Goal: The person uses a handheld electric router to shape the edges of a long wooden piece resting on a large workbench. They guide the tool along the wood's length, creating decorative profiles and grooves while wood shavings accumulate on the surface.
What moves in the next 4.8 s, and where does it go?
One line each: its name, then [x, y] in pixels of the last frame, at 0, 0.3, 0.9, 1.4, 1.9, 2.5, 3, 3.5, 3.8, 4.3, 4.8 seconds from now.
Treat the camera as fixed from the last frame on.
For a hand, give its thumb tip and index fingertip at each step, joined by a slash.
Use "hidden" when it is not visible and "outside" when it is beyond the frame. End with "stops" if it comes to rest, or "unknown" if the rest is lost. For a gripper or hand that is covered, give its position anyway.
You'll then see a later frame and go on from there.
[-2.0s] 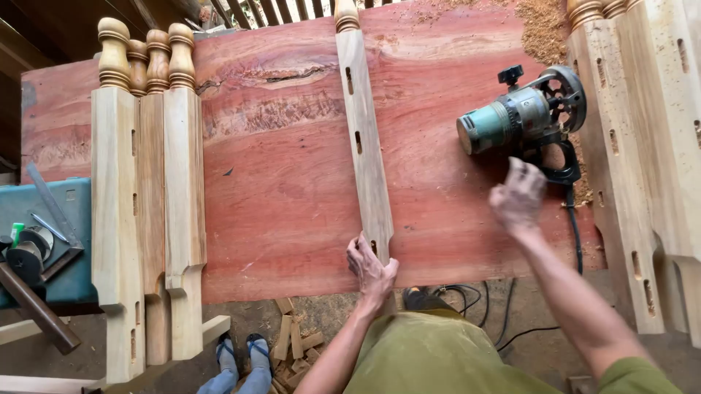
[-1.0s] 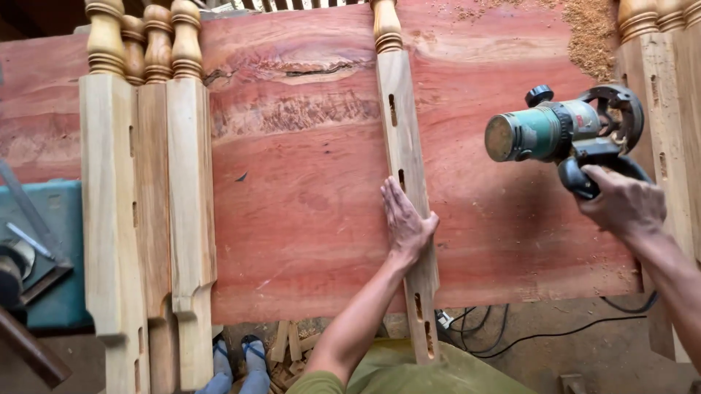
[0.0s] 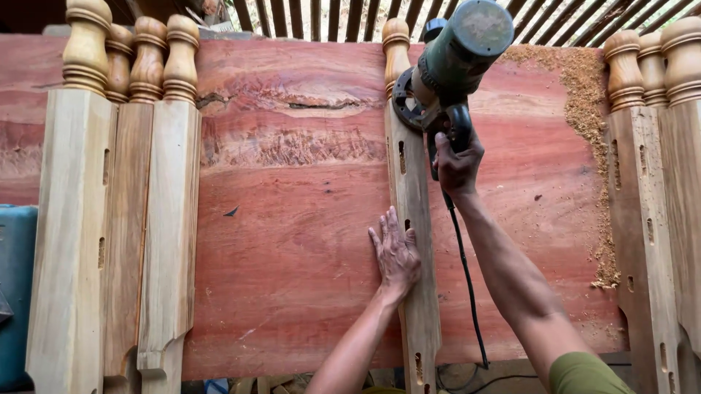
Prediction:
green electric router: [446, 73] [441, 72] [441, 75] [440, 85] [444, 105] [449, 150] [452, 190] [459, 247] [462, 280] [464, 339] [467, 368]
wooden post with turned end: [414, 228] [411, 229] [409, 229] [408, 231] [411, 232] [413, 239] [415, 251] [418, 278] [414, 304] [413, 274] [414, 305]
left hand: [413, 229]/[394, 208] [411, 230]/[392, 209] [411, 230]/[392, 209] [409, 230]/[391, 208] [410, 230]/[391, 208] [394, 233]/[391, 215] [385, 335]/[383, 323] outside outside [413, 389]/[416, 368] outside
right hand: [440, 133]/[441, 130] [442, 130]/[441, 131] [439, 139]/[438, 136] [437, 146]/[436, 142] [433, 168]/[434, 163] [436, 218]/[436, 215] [441, 255]/[441, 253] [448, 310]/[449, 308] [451, 342]/[450, 340] outside/[453, 393] outside

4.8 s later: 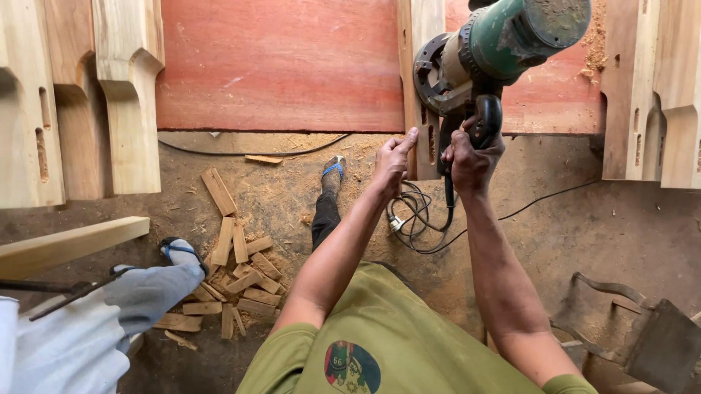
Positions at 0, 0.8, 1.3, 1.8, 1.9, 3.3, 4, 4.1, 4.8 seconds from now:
green electric router: [484, 57] [473, 85] [473, 109] [475, 136] [473, 144] [472, 184] [474, 171] [475, 166] [476, 141]
wooden post with turned end: [425, 24] [423, 46] [422, 63] [425, 82] [426, 87] [425, 102] [425, 102] [425, 99] [429, 73]
left hand: [416, 130]/[411, 147] [390, 127]/[415, 143] [383, 130]/[417, 143] [382, 133]/[420, 140] [381, 134]/[417, 140] [381, 139]/[410, 142] [384, 144]/[408, 141] [386, 143]/[410, 141] [395, 138]/[415, 144]
right hand: [455, 131]/[460, 125] [444, 156]/[449, 149] [453, 181]/[459, 176] [456, 211]/[462, 205] [457, 217]/[462, 213] [453, 254]/[459, 250] [456, 244]/[460, 240] [457, 238]/[461, 235] [455, 218]/[462, 212]

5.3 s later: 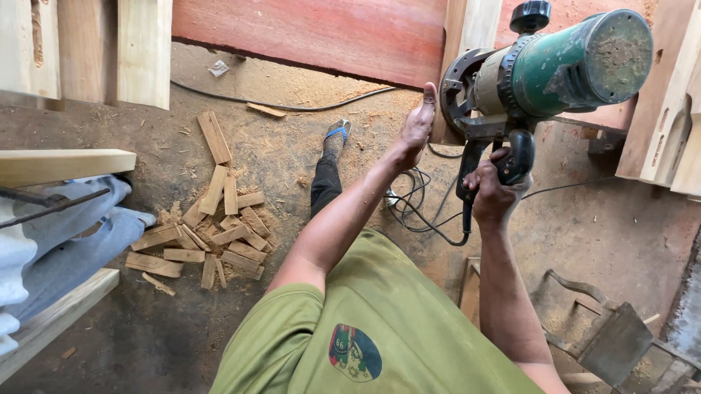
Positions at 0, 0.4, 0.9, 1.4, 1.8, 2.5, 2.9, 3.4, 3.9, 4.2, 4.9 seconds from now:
green electric router: [524, 81] [526, 63] [527, 43] [528, 31] [535, 29] [545, 13] outside outside outside outside outside
wooden post with turned end: [473, 22] [472, 18] [471, 8] [471, 2] [466, 1] outside outside outside outside outside outside
left hand: [429, 88]/[438, 99] [427, 87]/[442, 98] [426, 85]/[438, 97] [421, 87]/[434, 99] [440, 93]/[441, 102] [446, 102]/[437, 103] [445, 100]/[437, 103] [450, 98]/[435, 94] [447, 82]/[428, 88] [467, 56]/[442, 45] outside
right hand: [482, 164]/[491, 158] [483, 151]/[492, 144] [481, 129]/[491, 120] [479, 113]/[490, 103] [492, 117]/[503, 107] [512, 100]/[519, 93] [517, 80]/[524, 73] [519, 51]/[527, 45] [525, 15]/[530, 5] outside outside

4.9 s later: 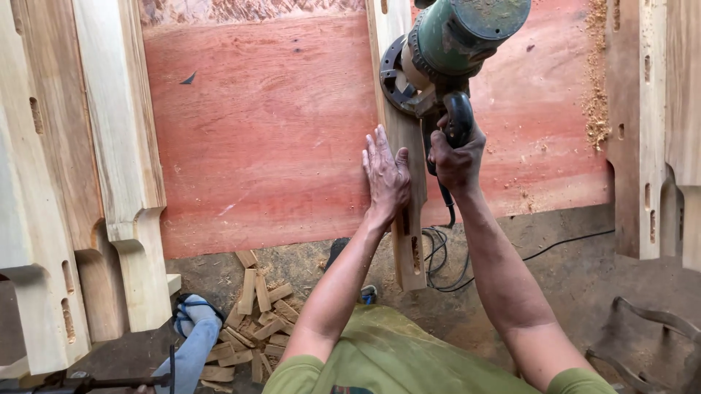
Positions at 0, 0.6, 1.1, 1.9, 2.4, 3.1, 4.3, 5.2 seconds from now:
green electric router: [441, 53] [435, 16] outside outside outside outside outside [608, 124]
wooden post with turned end: [394, 71] [396, 80] [397, 76] [392, 71] [390, 70] [389, 67] [387, 65] [416, 92]
left hand: [407, 149]/[380, 127] [406, 148]/[382, 124] [407, 147]/[383, 123] [405, 143]/[381, 120] [404, 143]/[381, 119] [402, 140]/[380, 118] [397, 139]/[374, 119] [400, 298]/[382, 287]
right hand: [436, 133]/[436, 127] [433, 98]/[434, 89] [430, 72]/[430, 62] [428, 35]/[428, 25] [425, 14]/[426, 3] outside outside [597, 183]/[605, 193]

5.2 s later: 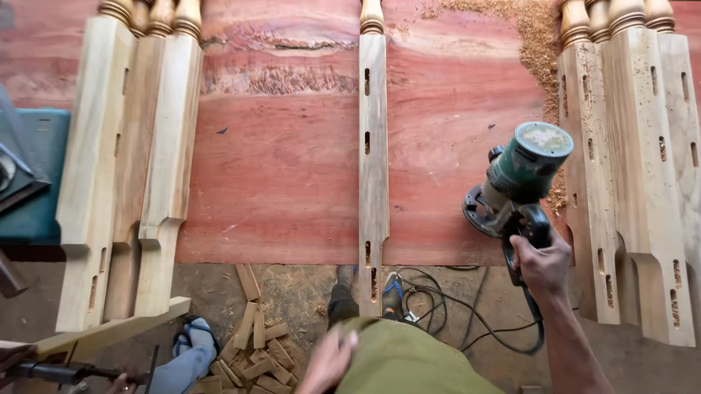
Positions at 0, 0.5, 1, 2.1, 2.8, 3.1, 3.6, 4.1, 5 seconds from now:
green electric router: [517, 182] [533, 203] [533, 193] [539, 192] [545, 187] [545, 186] [550, 185] [547, 180] [501, 135]
wooden post with turned end: [373, 148] [373, 148] [373, 148] [376, 164] [368, 176] [369, 164] [207, 71] [307, 19] [396, 68]
right hand: [513, 229]/[518, 238] [532, 252]/[538, 246] [533, 239]/[537, 238] [535, 235]/[539, 234] [539, 232]/[542, 232] [537, 231]/[541, 228] [543, 226]/[544, 229] [541, 219]/[545, 223] [486, 190]/[493, 182]

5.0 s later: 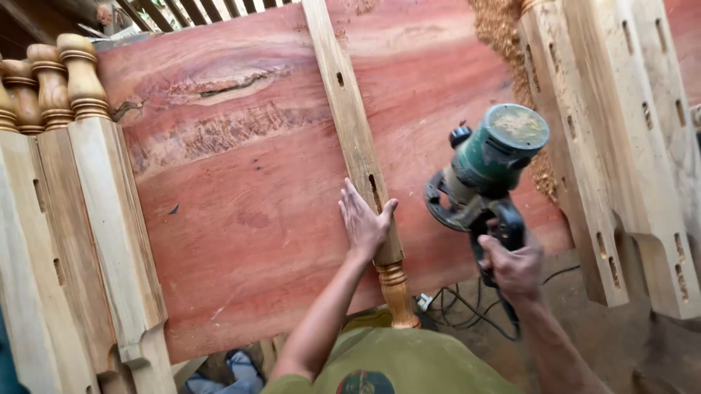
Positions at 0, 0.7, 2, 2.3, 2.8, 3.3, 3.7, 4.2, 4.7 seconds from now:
green electric router: [483, 170] [369, 80] [359, 72] [358, 75] [355, 84] [370, 119] [380, 145] [390, 180] [400, 215]
wooden post with turned end: [348, 104] [341, 100] [345, 103] [344, 106] [344, 109] [344, 110] [343, 126] [348, 161] [354, 188]
left hand: [399, 200]/[346, 178] [368, 193]/[346, 177] [366, 195]/[344, 180] [364, 196]/[343, 180] [360, 198]/[343, 180] [355, 200]/[344, 182] [352, 234]/[348, 219] [395, 311]/[399, 313] [396, 316]/[409, 328]
right hand: [481, 235]/[487, 224] [377, 139]/[379, 137] [372, 123]/[375, 124] [368, 127]/[371, 127] [364, 139]/[367, 137] [376, 174]/[378, 172] [385, 199]/[388, 197] [395, 232]/[399, 230] [404, 264]/[408, 262]

